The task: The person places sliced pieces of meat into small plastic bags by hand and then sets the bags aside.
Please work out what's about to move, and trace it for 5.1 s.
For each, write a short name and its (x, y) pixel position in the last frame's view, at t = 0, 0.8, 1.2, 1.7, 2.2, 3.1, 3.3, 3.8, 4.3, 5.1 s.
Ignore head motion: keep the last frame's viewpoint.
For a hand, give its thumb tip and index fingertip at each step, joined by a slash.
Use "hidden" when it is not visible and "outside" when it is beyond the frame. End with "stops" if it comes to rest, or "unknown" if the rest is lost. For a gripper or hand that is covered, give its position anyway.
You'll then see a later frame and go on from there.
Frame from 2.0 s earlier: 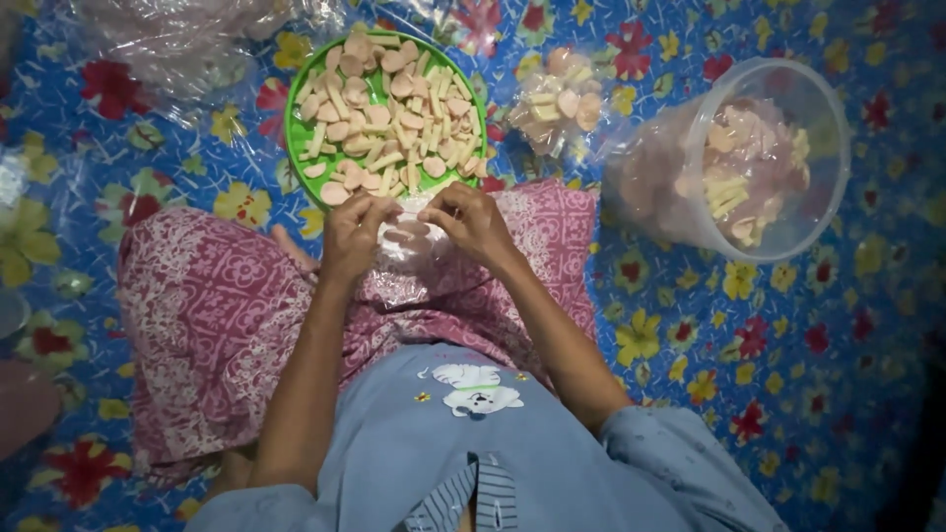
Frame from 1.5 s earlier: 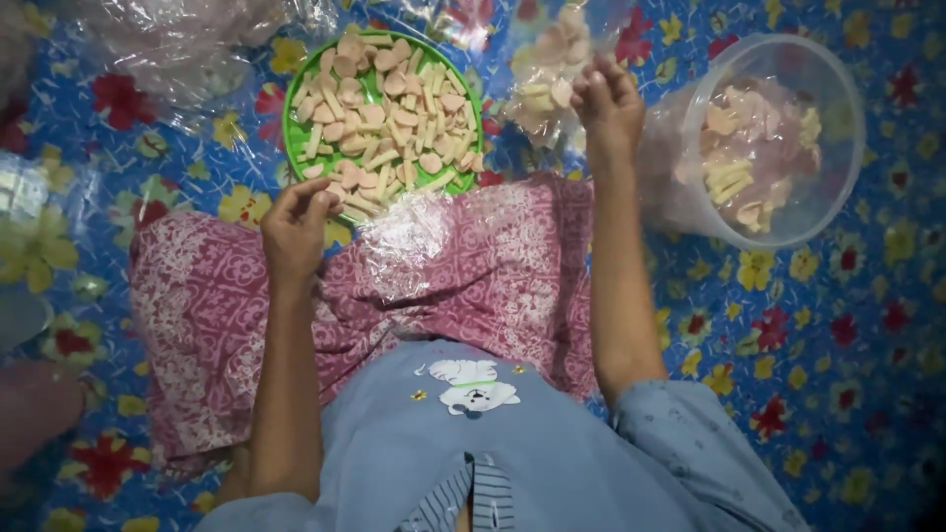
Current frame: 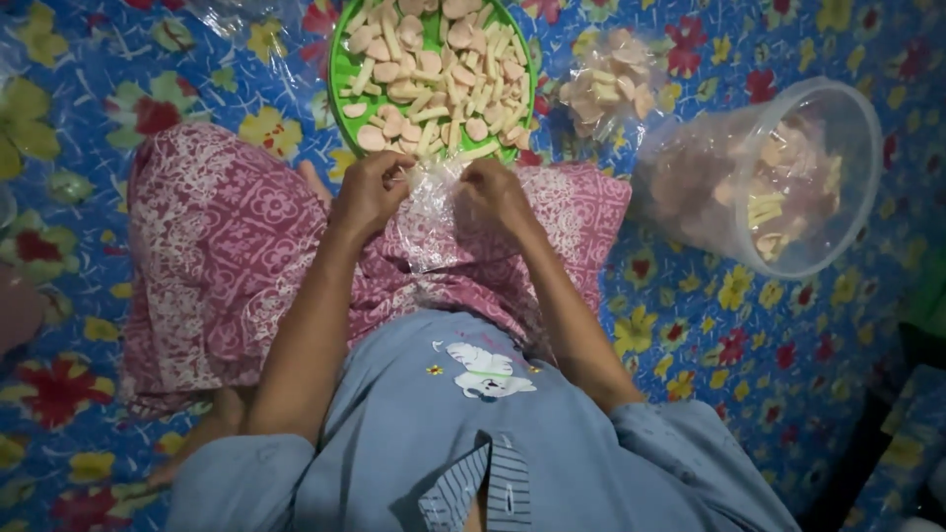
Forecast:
small clear plastic bag: (433, 192) (501, 158) (493, 188) (487, 200) (480, 184) (469, 169) (471, 172) (487, 200) (475, 207) (460, 191)
left hand: (403, 188)/(415, 166) (409, 203)/(409, 187) (474, 194)/(466, 144) (456, 181)/(453, 180) (452, 175)/(444, 143) (470, 174)/(466, 164) (472, 174)/(470, 174) (482, 204)/(471, 205) (470, 201)/(474, 191) (453, 194)/(450, 175)
right hand: (463, 188)/(462, 177) (541, 163)/(536, 162) (526, 184)/(519, 179) (521, 200)/(520, 193) (515, 183)/(509, 179) (465, 184)/(469, 181) (464, 188)/(471, 185) (498, 199)/(501, 201) (507, 215)/(496, 205) (483, 195)/(477, 184)

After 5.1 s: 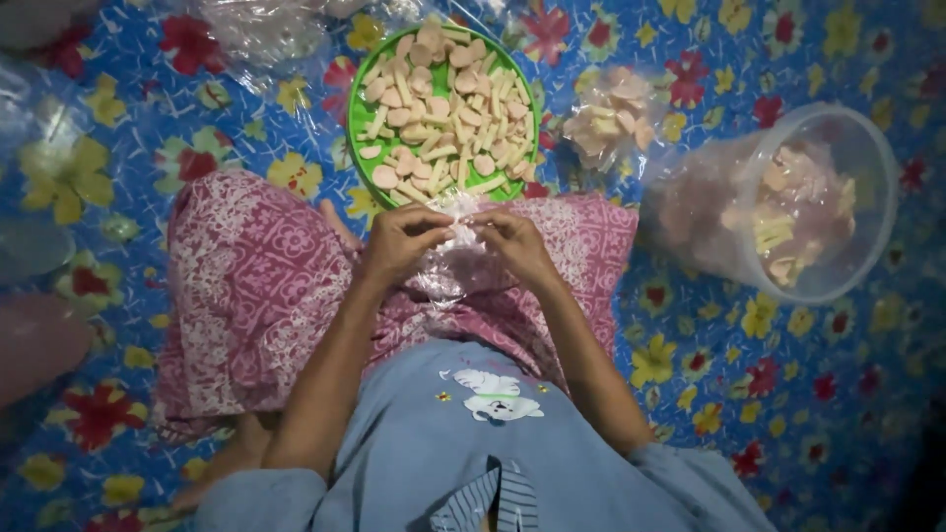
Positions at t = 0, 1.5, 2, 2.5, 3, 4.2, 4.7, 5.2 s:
small clear plastic bag: (461, 236) (461, 221) (464, 242) (459, 243) (456, 236) (461, 190) stops
handful of pink meat slices: hidden hidden hidden hidden hidden (442, 39) (460, 93) (474, 118)
left hand: (455, 239)/(451, 222) (436, 207)/(427, 188) (449, 228)/(442, 210) (449, 234)/(443, 211) (452, 232)/(448, 206) (431, 179)/(424, 166) stops
right hand: (484, 239)/(477, 229) (473, 184)/(479, 172) (474, 211)/(481, 198) (466, 220)/(471, 205) (454, 218)/(460, 204) (458, 41)/(440, 20) (458, 101)/(460, 83) (478, 120)/(483, 100)

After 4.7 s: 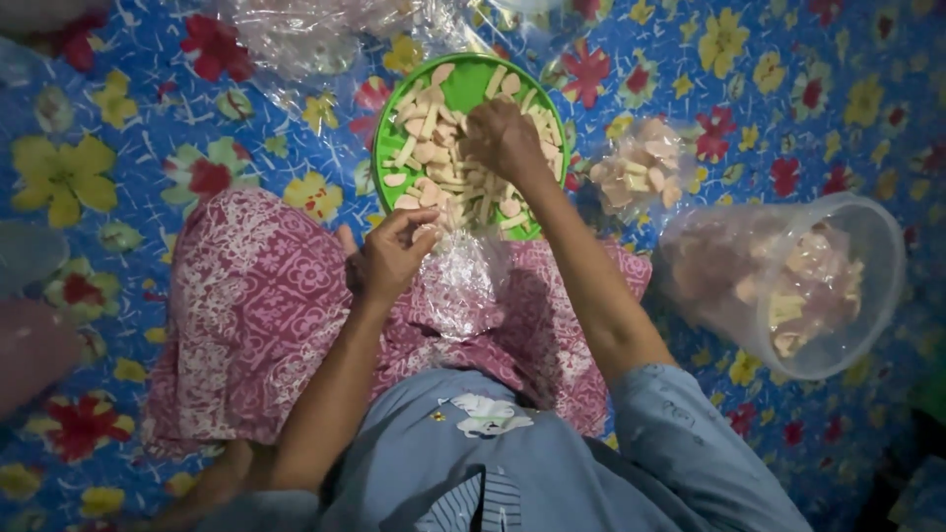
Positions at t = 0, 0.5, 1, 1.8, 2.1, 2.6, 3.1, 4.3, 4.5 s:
small clear plastic bag: (467, 254) (464, 253) (459, 277) (454, 279) (454, 274) (448, 270) (445, 268) stops
handful of pink meat slices: (470, 133) (483, 170) (458, 238) (461, 245) (455, 243) (449, 240) (447, 244) (428, 252) (423, 254)
left hand: (438, 235)/(435, 219) (433, 238)/(430, 222) (441, 263)/(435, 237) (433, 260)/(426, 235) (436, 265)/(436, 241) (427, 257)/(430, 233) (421, 250)/(428, 236) (431, 261)/(426, 239) (438, 258)/(430, 241)
right hand: (466, 141)/(471, 124) (487, 173)/(496, 153) (471, 244)/(475, 226) (474, 249)/(480, 237) (467, 248)/(474, 233) (462, 243)/(467, 230) (461, 244)/(467, 231) (462, 254)/(470, 238) (449, 260)/(454, 243)

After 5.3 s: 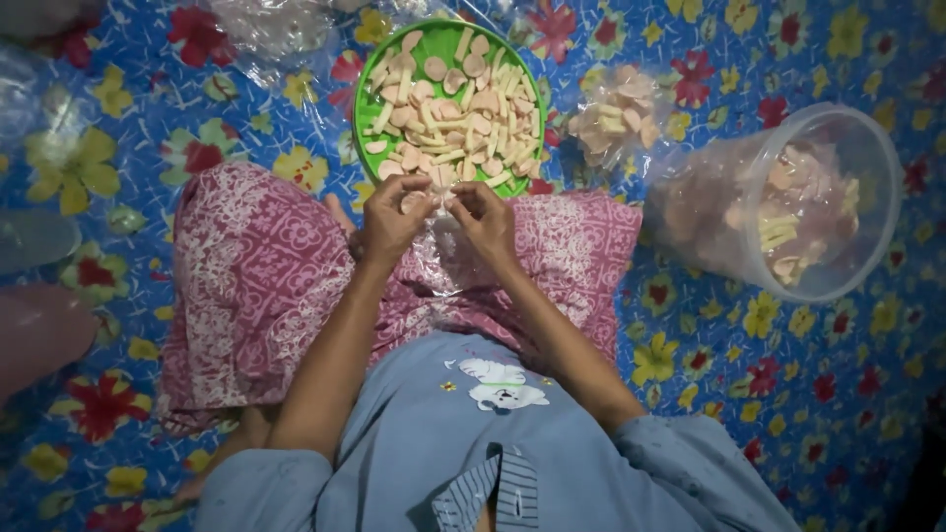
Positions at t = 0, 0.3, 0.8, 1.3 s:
small clear plastic bag: (436, 216) (436, 222) (454, 234) (467, 245)
handful of pink meat slices: (418, 201) (421, 207) (436, 220) hidden
left hand: (442, 203)/(430, 181) (440, 204)/(428, 180) (456, 218)/(451, 196) (467, 235)/(461, 214)
right hand: (446, 202)/(452, 189) (448, 202)/(447, 193) (465, 221)/(465, 209) (479, 236)/(478, 221)

